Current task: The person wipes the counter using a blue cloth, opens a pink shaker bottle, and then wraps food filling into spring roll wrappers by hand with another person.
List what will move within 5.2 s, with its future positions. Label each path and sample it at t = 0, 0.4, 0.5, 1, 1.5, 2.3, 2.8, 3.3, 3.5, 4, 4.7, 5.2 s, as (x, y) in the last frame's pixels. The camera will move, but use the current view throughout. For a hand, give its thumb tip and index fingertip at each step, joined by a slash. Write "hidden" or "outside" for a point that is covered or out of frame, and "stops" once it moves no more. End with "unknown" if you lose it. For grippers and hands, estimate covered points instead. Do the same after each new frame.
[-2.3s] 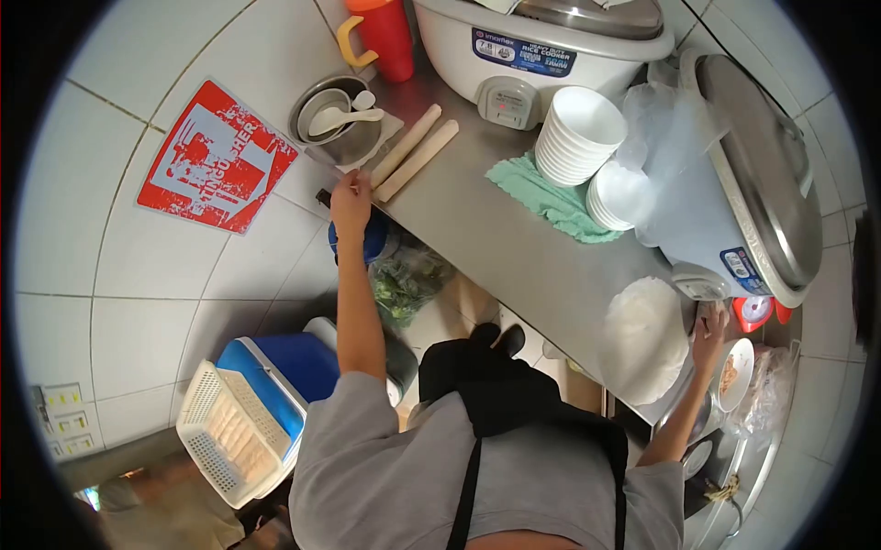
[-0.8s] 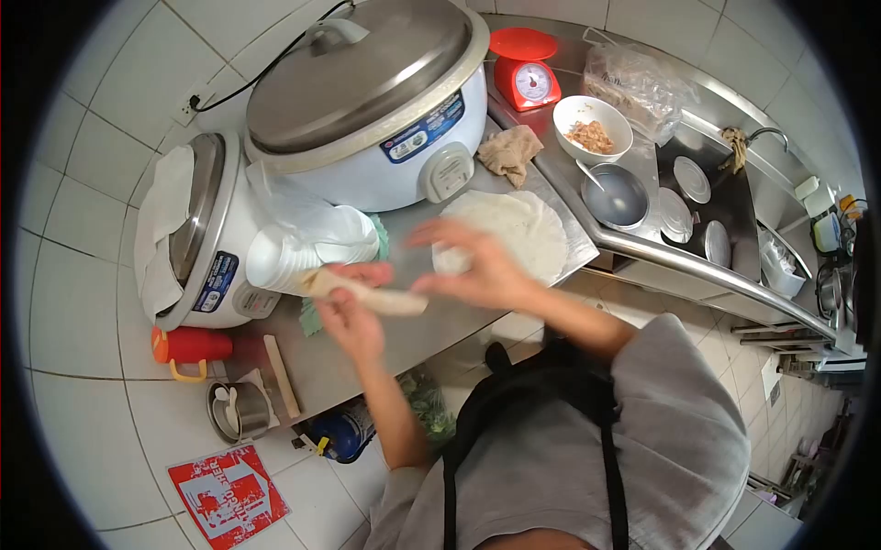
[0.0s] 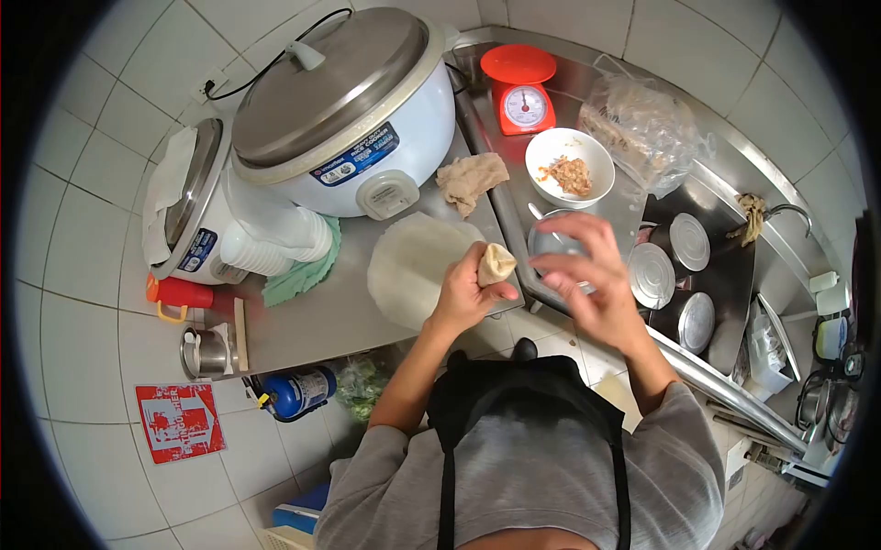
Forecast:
long pale spring roll: (493, 265) (514, 283) (518, 287) (504, 303) (503, 301) (504, 291) (502, 283) (477, 276) (415, 292) (283, 347) (267, 333) (267, 333)
clear plastic sheet: (268, 213) (268, 213) (268, 213) (268, 213) (268, 213) (268, 213) (268, 213) (268, 213) (268, 213) (268, 213) (257, 236) (298, 311)
left hand: (520, 298)/(496, 258) (538, 317)/(517, 270) (536, 324)/(517, 275) (510, 327)/(503, 288) (516, 329)/(504, 290) (516, 311)/(512, 274) (510, 295)/(502, 275) (465, 298)/(486, 272) (389, 310)/(407, 287) (230, 347)/(239, 341) (250, 305)/(263, 291) (299, 324)/(286, 296)
right hand: (548, 277)/(543, 264) (546, 283)/(539, 274) (539, 273)/(530, 274) (519, 305)/(496, 292) (524, 309)/(507, 300) (515, 285)/(506, 274) (510, 274)/(496, 259) (485, 266)/(478, 249) (411, 311)/(386, 266) (284, 360)/(285, 348) (275, 285)/(272, 280) (337, 337)/(333, 330)

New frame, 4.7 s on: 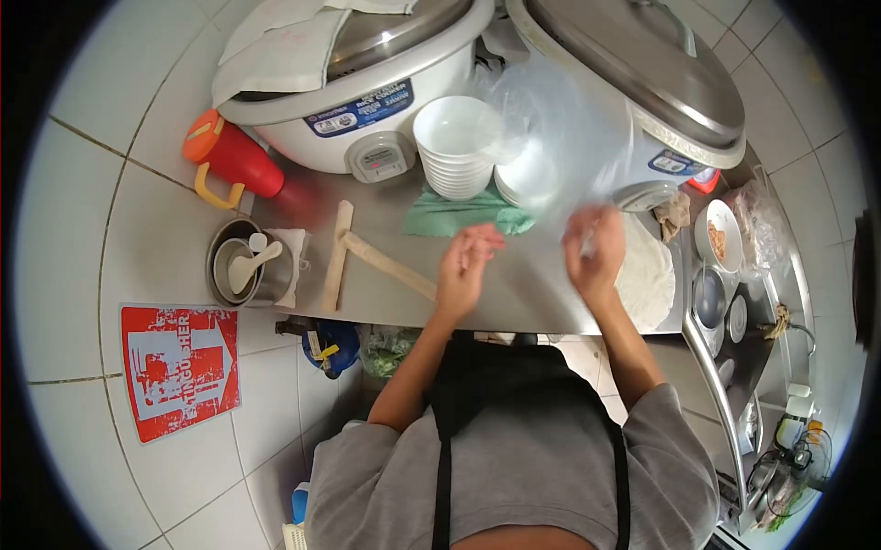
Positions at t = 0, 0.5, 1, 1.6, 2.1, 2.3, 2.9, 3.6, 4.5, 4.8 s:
long pale spring roll: (392, 268) (392, 268) (392, 268) (397, 269) (473, 264) (552, 291) (555, 297) (548, 294) (548, 322) (535, 324)
clear plastic sheet: (557, 158) (553, 280) (577, 275) (583, 287) (583, 287) (583, 287) (590, 264) (591, 265) (547, 303) (538, 266)
left hand: (471, 240)/(484, 225) (513, 288)/(495, 241) (487, 263)/(461, 234) (457, 302)/(453, 281) (451, 287)/(446, 262) (531, 309)/(530, 284) (505, 239)/(500, 225) (502, 315)/(504, 302) (508, 333)/(514, 315) (505, 339)/(513, 320)
right hand: (559, 238)/(571, 233) (569, 322)/(570, 312) (597, 233)/(600, 221) (469, 285)/(467, 264) (516, 275)/(498, 256) (589, 302)/(578, 282) (603, 243)/(598, 231) (602, 306)/(602, 302) (546, 293)/(540, 275) (352, 257)/(326, 252)

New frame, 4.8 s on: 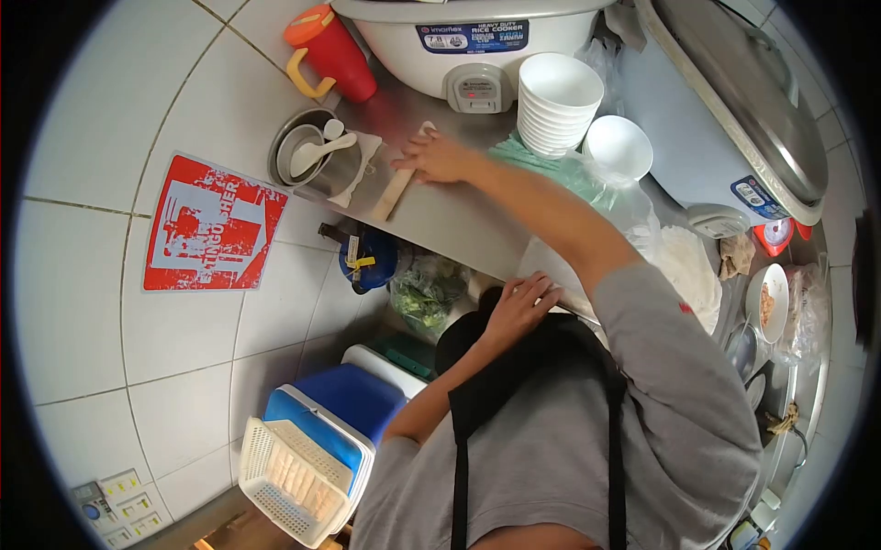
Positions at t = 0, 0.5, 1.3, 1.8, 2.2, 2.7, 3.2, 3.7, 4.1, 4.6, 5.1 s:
long pale spring roll: (575, 302) (585, 305) (599, 306) (583, 307) (578, 297) (572, 299) (573, 294) (592, 271) (601, 273) (523, 281) (420, 155)
long pale spring roll: (403, 173) (559, 260) (600, 256) (585, 289) (585, 283) (579, 285) (580, 280) (594, 265) (611, 264) (521, 268) (410, 149)
clear plastic sheet: (606, 227) (603, 233) (642, 254) (637, 256) (650, 260) (653, 268) (663, 251) (652, 244) (649, 241) (525, 234) (394, 127)
left hand: (542, 306)/(557, 289) (545, 306)/(558, 294) (558, 314)/(575, 295) (556, 312)/(567, 291) (562, 301)/(577, 271) (613, 248)/(628, 235) (599, 270)/(620, 246) (552, 252)/(555, 237) (610, 291)/(618, 252) (568, 288)/(560, 257) (422, 173)/(399, 158)
right hand: (421, 175)/(397, 163) (580, 268)/(573, 254) (624, 268)/(610, 258) (599, 330)/(608, 291) (599, 320)/(609, 284) (582, 321)/(598, 284) (589, 318)/(601, 281) (632, 286)/(634, 274) (636, 249)/(640, 237) (527, 217)/(520, 205) (369, 176)/(362, 165)

